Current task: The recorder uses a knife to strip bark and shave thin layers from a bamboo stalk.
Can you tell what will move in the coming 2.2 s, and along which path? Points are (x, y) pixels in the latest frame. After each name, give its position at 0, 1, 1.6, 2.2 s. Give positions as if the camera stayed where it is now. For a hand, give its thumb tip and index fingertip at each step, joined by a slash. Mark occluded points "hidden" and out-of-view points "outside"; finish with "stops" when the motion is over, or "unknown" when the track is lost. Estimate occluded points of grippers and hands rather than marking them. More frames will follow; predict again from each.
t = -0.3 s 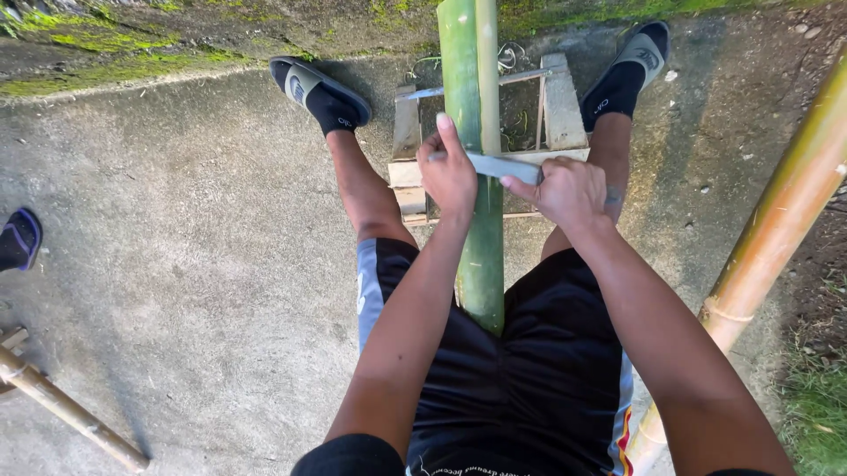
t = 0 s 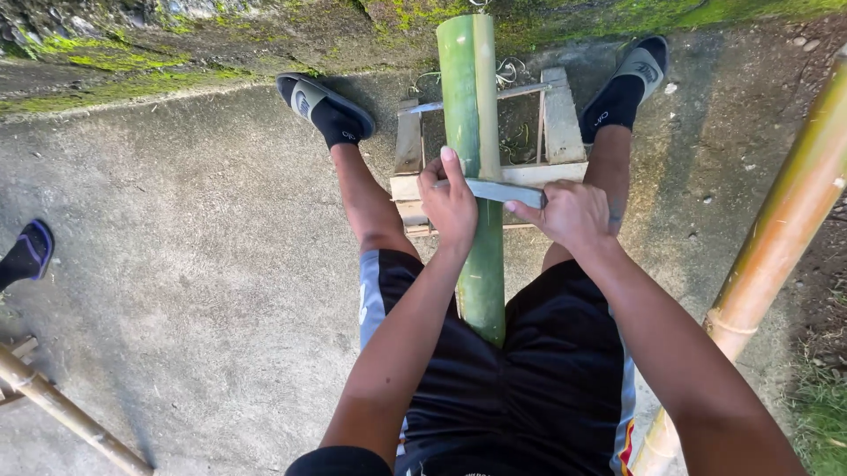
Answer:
left hand: (447, 144)/(443, 158) (472, 137)/(437, 147) (485, 129)/(441, 140) (497, 124)/(438, 134)
right hand: (505, 201)/(549, 197) (505, 208)/(543, 223) (511, 204)/(547, 222) (511, 201)/(536, 222)

